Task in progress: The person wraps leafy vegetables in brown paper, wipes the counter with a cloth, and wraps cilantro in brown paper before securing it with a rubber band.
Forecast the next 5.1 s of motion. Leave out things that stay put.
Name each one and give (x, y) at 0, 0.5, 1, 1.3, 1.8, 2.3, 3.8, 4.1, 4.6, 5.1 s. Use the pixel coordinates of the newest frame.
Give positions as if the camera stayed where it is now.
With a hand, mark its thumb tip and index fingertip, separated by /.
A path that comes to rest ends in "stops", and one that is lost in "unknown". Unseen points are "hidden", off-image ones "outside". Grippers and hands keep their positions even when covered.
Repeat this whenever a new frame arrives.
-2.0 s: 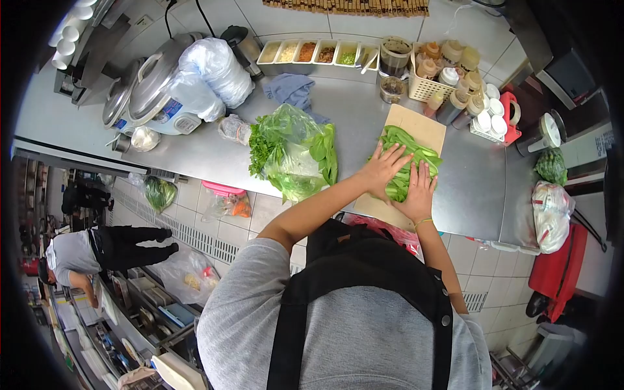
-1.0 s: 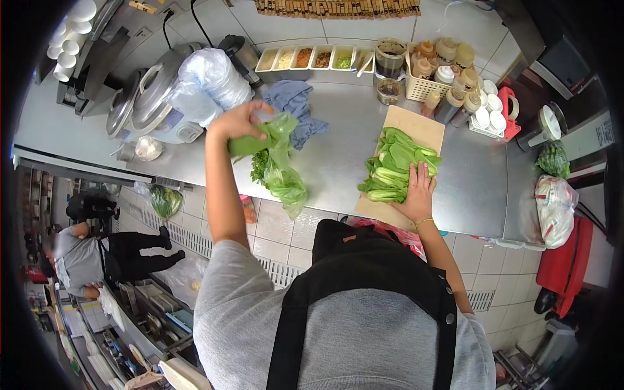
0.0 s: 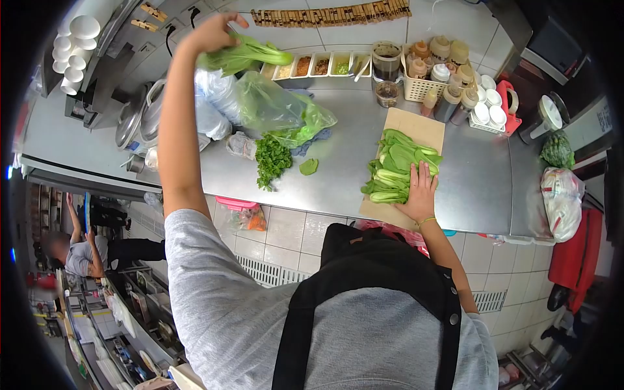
brown paper sheet: (405, 168) (405, 168) (405, 168) (405, 168) (405, 168) (405, 168) (414, 149) (417, 151) (414, 151) (409, 150)
pile of leafy greens: (401, 168) (401, 168) (401, 168) (400, 175) (403, 170) (406, 170) (418, 157) (421, 150) (416, 147) (414, 140)
single head of bok choy: (244, 56) (370, 94) (415, 155) (413, 154) hidden hidden hidden hidden hidden hidden
left hand: (240, 45)/(250, 29) (365, 76)/(369, 61) (413, 158)/(418, 145) (408, 163)/(415, 147) (400, 202)/(420, 163) (395, 200)/(418, 162) (409, 190)/(414, 138) (405, 203)/(422, 152) (398, 181)/(415, 135) (400, 171)/(409, 122)

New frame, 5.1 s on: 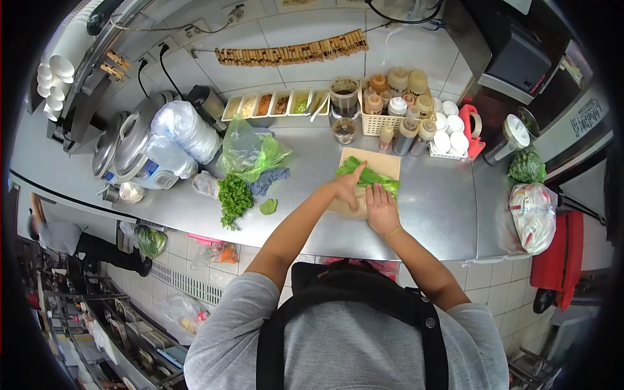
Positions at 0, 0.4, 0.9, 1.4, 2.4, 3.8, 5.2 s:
brown paper sheet: (365, 187) (359, 206) (364, 206) (365, 202) (356, 235) stops
pile of leafy greens: (369, 177) (365, 197) (352, 191) hidden hidden hidden hidden
left hand: (354, 209)/(363, 160) (351, 228)/(361, 179) (362, 222)/(371, 183) (360, 222)/(365, 168) (352, 206)/(351, 186) (343, 205)/(341, 195) (345, 210)/(340, 204)
right hand: (372, 201)/(371, 182) (372, 228)/(369, 209) (374, 223)/(371, 204) (371, 218)/(360, 186) (361, 250)/(361, 209) (366, 208)/(372, 202) (356, 216)/(363, 213)

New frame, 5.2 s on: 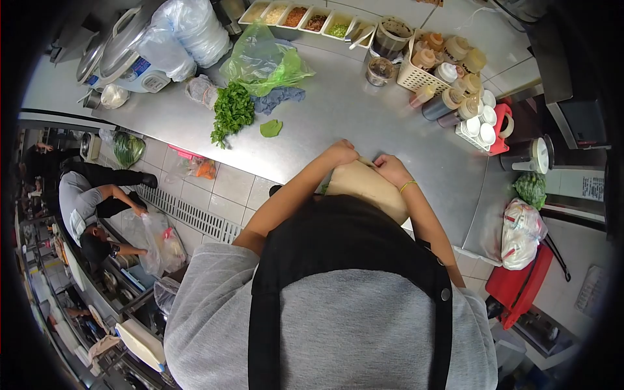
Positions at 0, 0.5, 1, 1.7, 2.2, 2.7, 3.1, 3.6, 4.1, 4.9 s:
brown paper sheet: (367, 187) (366, 190) (365, 186) (367, 191) (373, 187) (372, 181) (377, 162) stops
pile of leafy greens: hidden hidden (357, 177) (364, 170) (373, 167) (371, 167) (374, 167) (375, 165) (373, 161) (373, 168)
left hand: (357, 155)/(351, 146) (358, 159)/(357, 153) (359, 161)/(358, 158) (369, 154)/(374, 135) (370, 133)/(370, 113) (375, 132)/(375, 110) (390, 143)/(406, 137) (388, 163)/(401, 157) (346, 199)/(347, 179) (402, 189)/(422, 160)
right hand: (369, 166)/(375, 164) (371, 168)/(374, 173) (362, 194)/(374, 154) (355, 197)/(383, 159) (357, 194)/(368, 166) (355, 199)/(366, 172) (355, 199)/(366, 173) (355, 198)/(366, 172) (357, 198)/(363, 183) (356, 198)/(360, 183)

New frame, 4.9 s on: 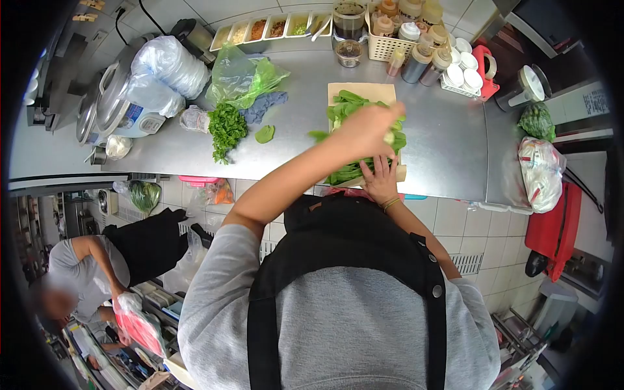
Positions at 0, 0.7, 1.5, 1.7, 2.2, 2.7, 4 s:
brown paper sheet: (363, 133) (368, 132) (361, 127) (359, 124) (355, 127) (350, 108) (350, 108)
pile of leafy greens: (363, 138) (365, 138) (363, 121) (363, 119) (345, 123) (334, 112) (351, 98)
left hand: (392, 147)/(400, 111) (384, 122)/(394, 109) (350, 103)/(350, 80) (350, 106)/(348, 92) (346, 114)/(347, 106) (371, 121)/(369, 93) (361, 104)/(350, 102)
right hand: (360, 176)/(358, 159) (362, 172)/(376, 143) (361, 162)/(365, 123) (362, 150)/(366, 124) (357, 146)/(361, 131) (357, 145)/(351, 125) (371, 136)/(364, 104)

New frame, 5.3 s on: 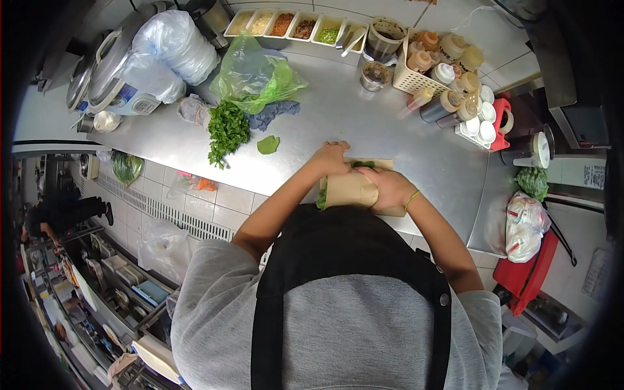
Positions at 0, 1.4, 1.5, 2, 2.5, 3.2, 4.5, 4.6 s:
pile of leafy greens: (355, 172) (322, 180) (320, 181) (338, 169) (344, 173) (317, 182) stops
left hand: (345, 158)/(346, 141) (321, 167)/(324, 147) (322, 167)/(324, 147) (333, 151)/(335, 136) (341, 166)/(345, 155) (346, 163)/(349, 143) (340, 168)/(347, 155) (339, 170)/(346, 156)
right hand: (374, 210)/(361, 168) (358, 202)/(340, 159) (355, 208)/(336, 172) (349, 211)/(338, 178) (349, 202)/(347, 173) (344, 198)/(355, 168) (346, 184)/(364, 164) (344, 186)/(367, 160)

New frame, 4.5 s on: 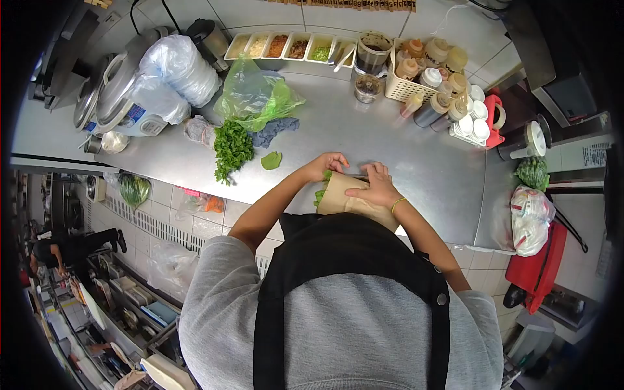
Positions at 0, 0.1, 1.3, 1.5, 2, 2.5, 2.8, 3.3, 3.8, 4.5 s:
brown paper sheet: (357, 200) (357, 201) (360, 202) (360, 203) (360, 203) (355, 202) (356, 202) (357, 202) (356, 203) (384, 166)
pile of leafy greens: (322, 193) (321, 194) (315, 204) (314, 206) (314, 205) (315, 205) (315, 203) (315, 205) (314, 205) (390, 119)
left hand: (341, 178)/(347, 165) (340, 180)/(345, 166) (353, 188)/(353, 171) (352, 189)/(352, 172) (353, 188)/(352, 171) (353, 190)/(352, 172) (353, 188)/(358, 172) (353, 190)/(350, 166) (353, 188)/(347, 161) (414, 230)/(419, 219)
right hand: (347, 192)/(363, 172) (345, 193)/(366, 168) (376, 161)/(374, 177) (370, 176)/(376, 185) (387, 184)/(387, 182) (359, 182)/(371, 190) (363, 179)/(368, 171) (364, 214)/(354, 179) (365, 218)/(357, 187) (382, 176)/(395, 159)

